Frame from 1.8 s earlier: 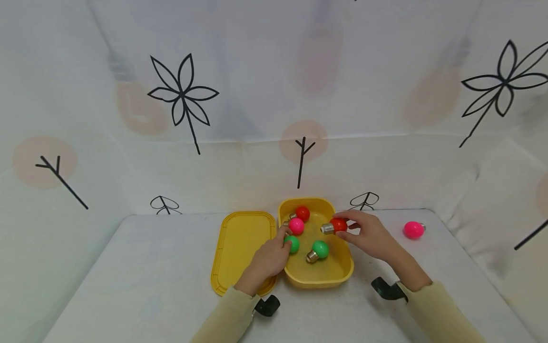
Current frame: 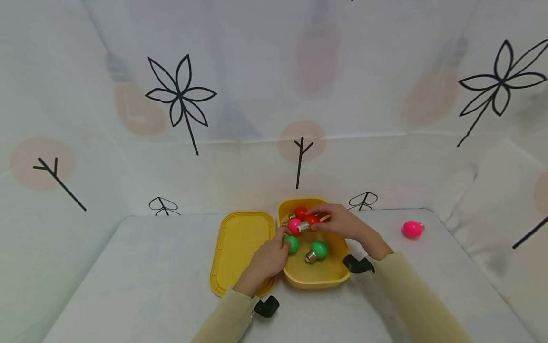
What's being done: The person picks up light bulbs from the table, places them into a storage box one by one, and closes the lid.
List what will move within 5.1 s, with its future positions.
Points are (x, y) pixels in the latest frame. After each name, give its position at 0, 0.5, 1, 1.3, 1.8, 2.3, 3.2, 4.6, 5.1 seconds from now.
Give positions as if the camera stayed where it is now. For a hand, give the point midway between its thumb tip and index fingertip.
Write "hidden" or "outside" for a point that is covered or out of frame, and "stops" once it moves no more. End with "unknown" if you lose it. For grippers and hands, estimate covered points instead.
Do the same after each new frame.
red light bulb: (310, 223) (306, 222) (302, 223) (303, 227) (304, 226) (303, 228) (303, 229) (307, 234) (307, 234)

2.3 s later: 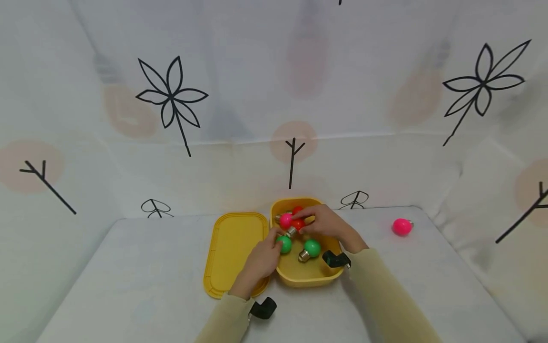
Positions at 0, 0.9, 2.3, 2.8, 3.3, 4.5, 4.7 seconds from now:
right hand: (302, 227) (302, 229) (302, 222) (302, 219) (303, 216) (378, 212) (389, 213)

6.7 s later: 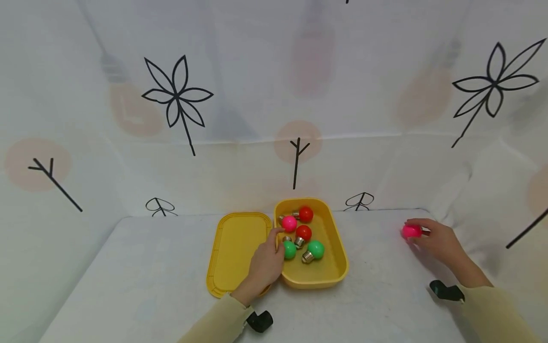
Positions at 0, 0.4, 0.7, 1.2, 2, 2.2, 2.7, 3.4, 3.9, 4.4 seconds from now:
pink light bulb: (413, 232) (413, 232) (413, 232) (411, 232) (400, 232) (397, 232) (389, 231) (376, 230) (364, 227) (351, 225)
right hand: (418, 231) (419, 232) (419, 232) (416, 233) (407, 233) (403, 234) (396, 232) (383, 233) (371, 230) (359, 227)

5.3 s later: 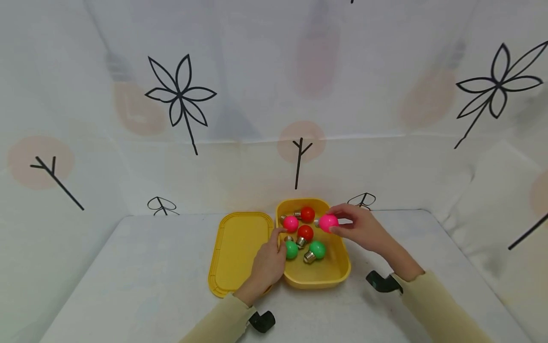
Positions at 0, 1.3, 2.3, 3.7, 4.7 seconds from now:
pink light bulb: (327, 223) (303, 227) (302, 242) (302, 251) (305, 259)
right hand: (335, 223) (309, 227) (310, 241) (310, 248) (311, 250)

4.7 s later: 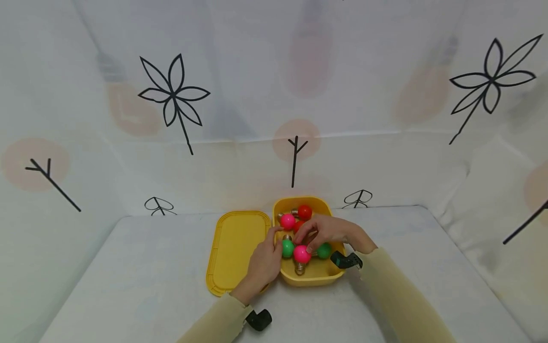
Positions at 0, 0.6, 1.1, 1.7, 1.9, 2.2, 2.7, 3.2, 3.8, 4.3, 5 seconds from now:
left hand: (290, 236) (290, 235) (291, 234) (287, 233) (280, 234) (267, 240) (253, 249) (236, 252) (221, 249) stops
right hand: (307, 248) (306, 243) (305, 239) (307, 234) (308, 232) (310, 234) (307, 240) (298, 245) (276, 254) (251, 267) (257, 257)

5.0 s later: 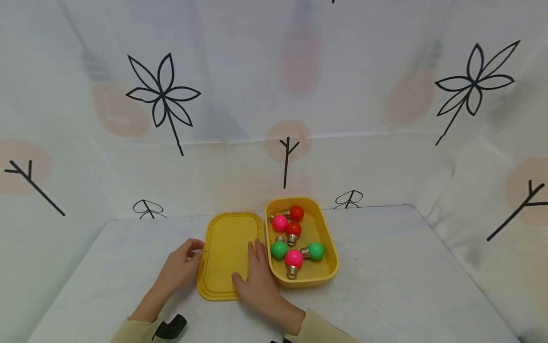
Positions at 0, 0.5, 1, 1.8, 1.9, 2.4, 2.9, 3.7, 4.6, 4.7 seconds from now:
yellow box lid: (232, 255) (232, 255) (232, 255) (224, 254) (222, 253) (217, 246) (213, 238) (217, 234) (215, 230) (214, 230)
left hand: (209, 250) (209, 251) (209, 252) (200, 251) (198, 250) (191, 243) (185, 237) (188, 233) stops
right hand: (249, 258) (249, 258) (249, 259) (244, 256) (244, 255) (243, 247) (251, 232) (256, 225) stops

